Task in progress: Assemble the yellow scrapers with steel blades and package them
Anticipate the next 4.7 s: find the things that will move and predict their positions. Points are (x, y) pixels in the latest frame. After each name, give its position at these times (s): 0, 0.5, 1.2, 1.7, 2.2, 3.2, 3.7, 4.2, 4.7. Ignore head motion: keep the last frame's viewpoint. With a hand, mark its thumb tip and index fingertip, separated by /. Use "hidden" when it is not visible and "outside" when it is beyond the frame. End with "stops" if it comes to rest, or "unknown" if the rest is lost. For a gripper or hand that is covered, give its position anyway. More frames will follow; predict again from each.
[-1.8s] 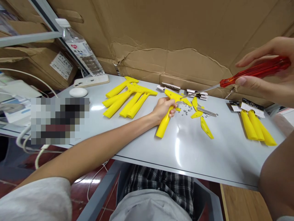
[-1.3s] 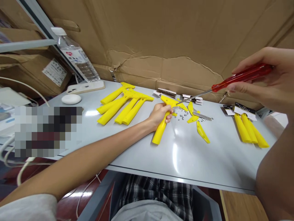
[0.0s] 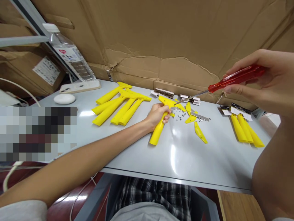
red-handled screwdriver: (218, 86) (218, 88) (216, 87) (215, 88) (217, 88) (209, 111) (207, 112) (205, 112) (209, 114)
left hand: (171, 111)/(169, 109) (170, 111)/(168, 110) (171, 111)/(168, 109) (170, 111)/(168, 109) (170, 111)/(168, 109) (174, 111)/(172, 111) (175, 114)/(173, 116) (166, 95)/(172, 105) (164, 94)/(173, 106)
right hand: (225, 92)/(228, 75) (223, 91)/(227, 80) (222, 92)/(226, 77) (219, 90)/(225, 79) (219, 88)/(225, 81) (210, 113)/(208, 111) (209, 114)/(207, 112) (207, 111)/(206, 108) (181, 121)/(176, 119)

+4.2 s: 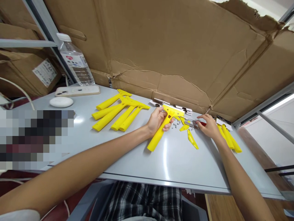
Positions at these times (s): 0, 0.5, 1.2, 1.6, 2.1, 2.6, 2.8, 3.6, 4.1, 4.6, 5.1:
yellow scraper: (164, 126) (163, 125) (163, 125) (163, 124) (163, 125) (165, 128) (165, 129) (165, 133) stops
left hand: (165, 106)/(171, 115) (163, 105)/(171, 116) (174, 116)/(169, 116) (169, 111)/(170, 112) (171, 108)/(171, 108) (177, 118)/(173, 115) (177, 121)/(174, 116) (178, 126)/(173, 124) stops
right hand: (197, 121)/(197, 119) (176, 129)/(171, 127) (184, 124)/(182, 126) (186, 123)/(185, 125) (185, 124)/(183, 124) (185, 123)/(183, 124) (186, 122)/(185, 122) (182, 127)/(182, 125) (182, 128)/(181, 126) stops

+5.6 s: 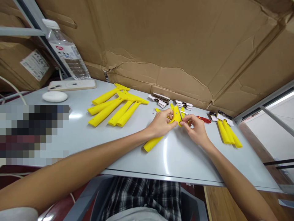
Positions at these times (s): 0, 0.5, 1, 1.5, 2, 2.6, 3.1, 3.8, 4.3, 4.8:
yellow scraper: (164, 129) (164, 129) (163, 126) (161, 120) (167, 113) (175, 120) (165, 116) (168, 122) (170, 129) (170, 132)
left hand: (178, 122)/(174, 120) (179, 123)/(174, 120) (177, 118)/(174, 114) (171, 119)/(170, 112) (170, 115)/(175, 111) (174, 126)/(183, 124) (177, 112)/(174, 105) (177, 114)/(173, 109) (183, 125)/(183, 117) (184, 126)/(185, 121)
right hand: (182, 123)/(182, 122) (180, 123)/(182, 123) (187, 118)/(187, 118) (191, 117)/(191, 118) (189, 119)/(188, 120) (186, 123)/(183, 119) (176, 126)/(173, 125) (188, 118)/(185, 118) (185, 119)/(183, 117) (184, 119)/(182, 118)

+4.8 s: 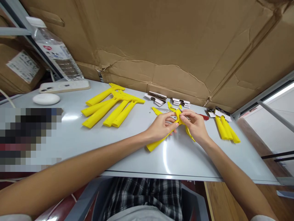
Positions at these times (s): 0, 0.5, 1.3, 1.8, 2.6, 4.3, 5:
yellow scraper: (167, 131) (167, 131) (164, 122) stops
red-handled screwdriver: (204, 117) (204, 117) (196, 115) (196, 115) (205, 109) hidden (198, 98)
left hand: (181, 124)/(182, 118) (182, 125)/(181, 119) (171, 113)/(170, 110) (170, 113)/(168, 109) (169, 112)/(165, 108) (168, 113)/(166, 110) (168, 114)/(166, 110)
right hand: (180, 117)/(179, 116) (180, 116)/(182, 115) (200, 108)/(201, 108) (196, 116)/(197, 114) (208, 109)/(211, 108) unknown

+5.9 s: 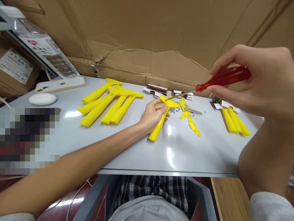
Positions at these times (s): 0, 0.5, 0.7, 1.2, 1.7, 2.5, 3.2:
right hand: (209, 89)/(215, 78) (207, 90)/(216, 76) (208, 84)/(217, 76) (211, 78)/(219, 73) (216, 76)/(221, 72) (212, 87)/(218, 77) (211, 85)/(214, 82)

